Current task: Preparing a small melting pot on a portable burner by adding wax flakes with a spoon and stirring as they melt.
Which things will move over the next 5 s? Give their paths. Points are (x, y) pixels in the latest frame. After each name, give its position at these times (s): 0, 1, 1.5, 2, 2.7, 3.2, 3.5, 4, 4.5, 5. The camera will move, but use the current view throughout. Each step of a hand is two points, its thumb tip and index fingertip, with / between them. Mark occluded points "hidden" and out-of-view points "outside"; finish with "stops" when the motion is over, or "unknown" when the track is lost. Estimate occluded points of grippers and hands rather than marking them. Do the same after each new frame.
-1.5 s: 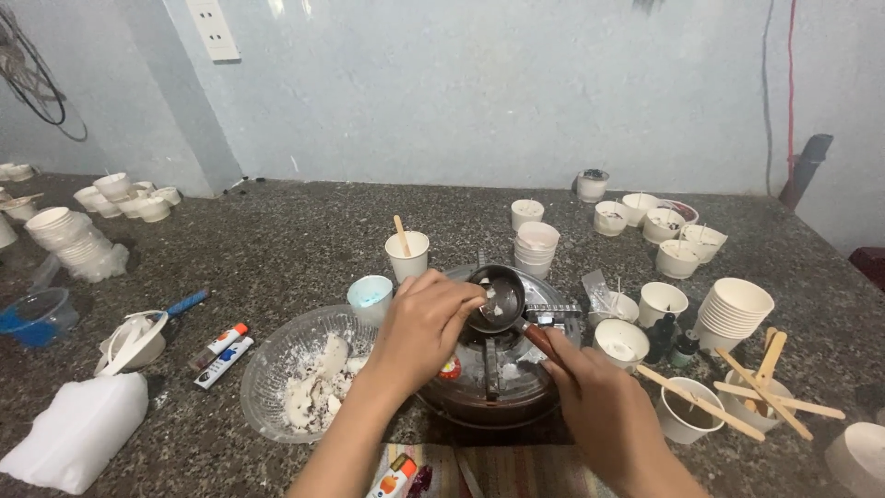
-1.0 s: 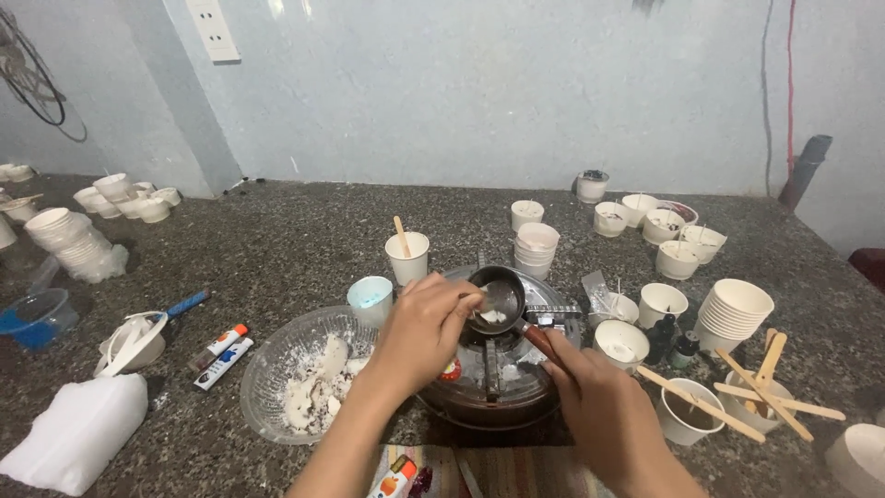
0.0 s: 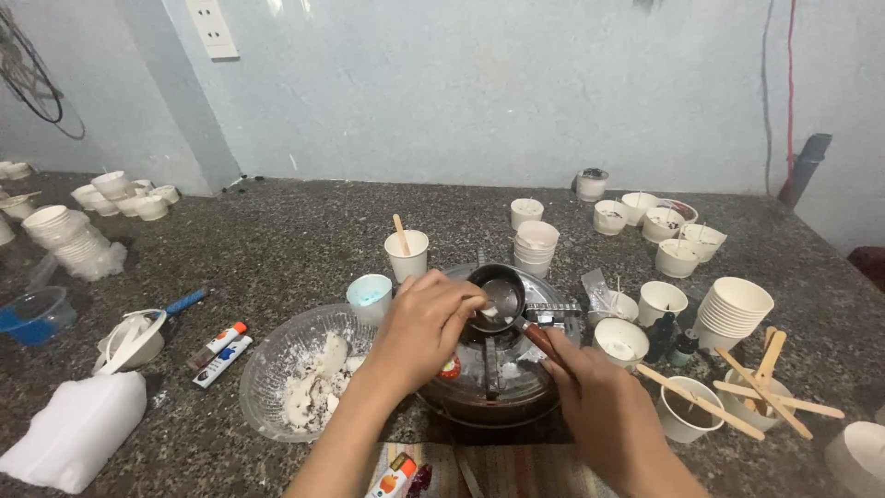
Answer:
small metal spoon: (487, 303) (478, 305) (478, 305) (467, 299) (466, 303) (456, 293) (462, 300) (469, 297) (479, 309) (465, 305)
left hand: (475, 302)/(487, 298) (476, 289)/(488, 307) (469, 287)/(477, 304) (465, 288)/(475, 307) (464, 291)/(477, 319) (456, 284)/(467, 294) (464, 288)/(471, 321) (458, 287)/(469, 288) (471, 297)/(486, 304) (466, 288)/(470, 323)

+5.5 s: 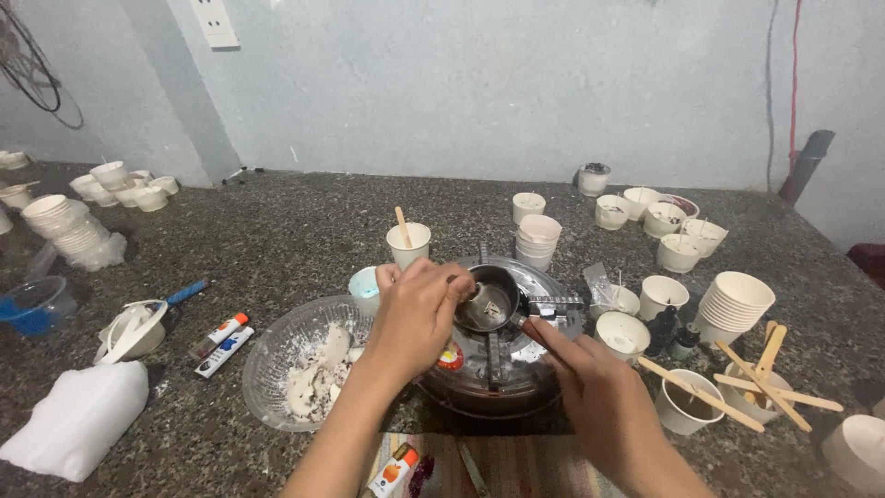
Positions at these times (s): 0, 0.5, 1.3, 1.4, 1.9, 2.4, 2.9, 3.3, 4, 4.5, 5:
left hand: (463, 278)/(472, 299) (467, 280)/(484, 307) (468, 282)/(479, 310) (458, 280)/(470, 289) (444, 267)/(465, 286) (452, 273)/(466, 293) (461, 280)/(474, 304) (462, 280)/(475, 306) (469, 287)/(484, 311) (458, 274)/(466, 308) (455, 273)/(468, 295)

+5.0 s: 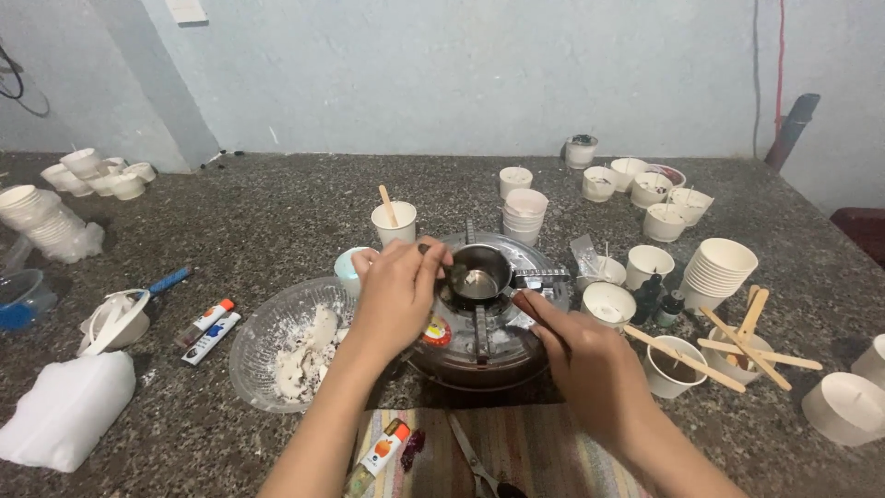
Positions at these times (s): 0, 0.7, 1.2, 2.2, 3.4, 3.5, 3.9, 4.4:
left hand: (439, 247)/(453, 269) (451, 257)/(464, 284) (439, 246)/(452, 272) (441, 251)/(458, 267) (448, 257)/(450, 283) (446, 255)/(460, 263) (443, 255)/(453, 269) (441, 250)/(461, 249)
right hand: (543, 332)/(525, 294) (543, 333)/(524, 296) (543, 333)/(522, 294) (558, 328)/(524, 294) (551, 330)/(522, 292) (553, 330)/(520, 294) (554, 327)/(521, 293) (545, 328)/(542, 285)

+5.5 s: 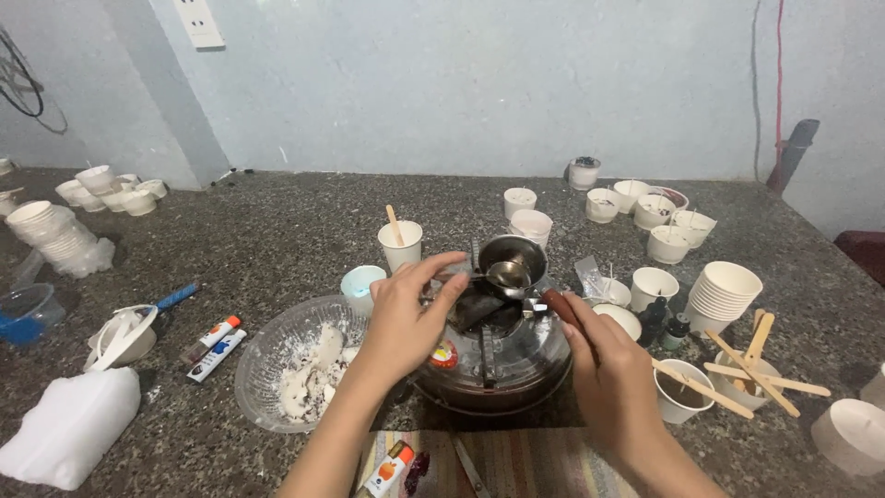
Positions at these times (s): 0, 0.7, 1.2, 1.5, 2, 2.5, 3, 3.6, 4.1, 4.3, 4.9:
small metal melting pot with wooden handle: (517, 268) (551, 248) (556, 246) (561, 243) (563, 243) (561, 244) (562, 246) (511, 269) (496, 289) stops
small metal spoon: (467, 315) (467, 315) (467, 315) (467, 315) (467, 315) (467, 315) (467, 315) (467, 315) (467, 315) (467, 315) (480, 264)
black-handled scissors: (474, 480) (467, 399) (461, 341) (458, 307) (468, 266) (473, 263) (471, 262) (502, 353) (535, 419) (549, 447) hidden
left hand: (466, 277)/(466, 254) (546, 475)/(513, 475) (547, 494)/(557, 489) (463, 301)/(468, 269) (475, 239)/(467, 237) (485, 244)/(478, 248) (485, 246)/(478, 244) (505, 388)/(527, 382) (579, 442)/(552, 458) (489, 318)/(471, 289) (489, 231)/(495, 234)
right hand: (567, 329)/(556, 290) (598, 308)/(598, 273) (605, 305)/(600, 270) (610, 302)/(607, 269) (609, 303)/(605, 268) (609, 304)/(605, 269) (609, 305)/(602, 269) (570, 323)/(549, 290) (558, 333)/(532, 306) stops

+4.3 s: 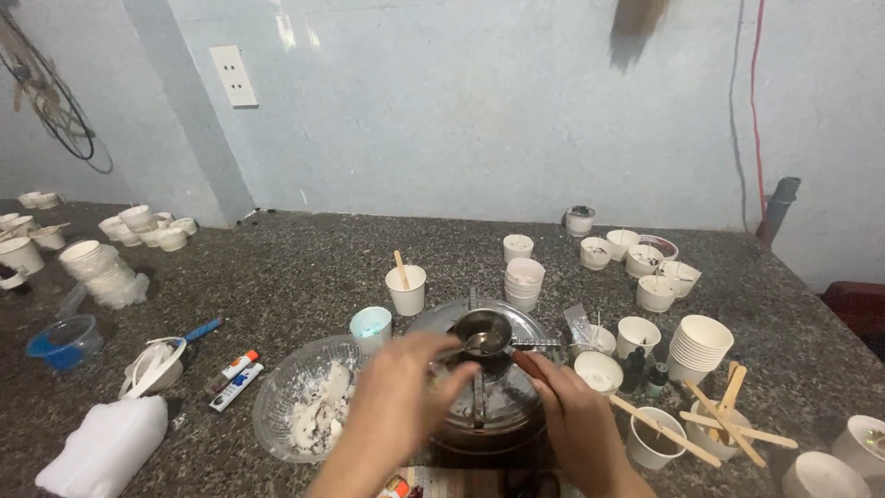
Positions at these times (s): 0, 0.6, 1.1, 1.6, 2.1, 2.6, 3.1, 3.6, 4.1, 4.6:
small metal spoon: (458, 349) (472, 312) (473, 316) (462, 309) (472, 311) (466, 295) (463, 292) (462, 309) (454, 303) (453, 295)
left hand: (474, 369)/(460, 341) (478, 289)/(485, 290) (484, 303)/(489, 327) (477, 301)/(474, 322) (483, 308)/(491, 320) (482, 296)/(480, 316) (479, 291)/(492, 297) (483, 301)/(493, 317) (474, 291)/(476, 314) (469, 287)/(480, 305)
right hand: (540, 379)/(520, 353) (539, 384)/(521, 354) (539, 391)/(521, 352) (538, 393)/(519, 354) (537, 397)/(521, 352) (542, 384)/(531, 346) stops

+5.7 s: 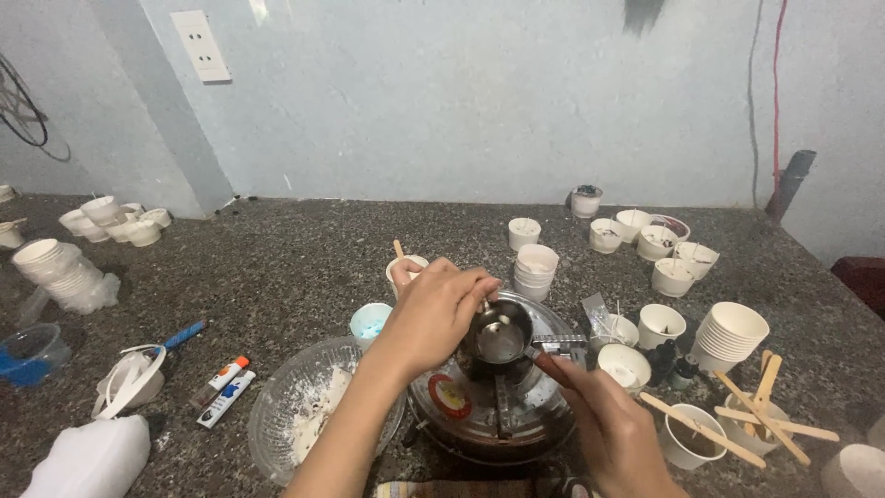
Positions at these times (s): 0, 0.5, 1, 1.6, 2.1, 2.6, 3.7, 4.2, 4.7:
small metal melting pot with wooden handle: (505, 338) (510, 328) (515, 321) (516, 321) (516, 322) (516, 323) (510, 329) stops
left hand: (489, 285)/(497, 299) (491, 282)/(505, 295) (494, 276)/(504, 303) (493, 277)/(507, 302) (498, 288)/(508, 313) (499, 294)/(505, 303) (489, 290)/(499, 293) (490, 293)/(502, 297) (497, 298)/(505, 320)
right hand: (565, 395)/(547, 361) (568, 391)/(556, 353) (585, 392)/(568, 354) (581, 392)/(568, 353) (584, 392)/(567, 353) (582, 393)/(565, 354) (575, 396)/(559, 359) stops

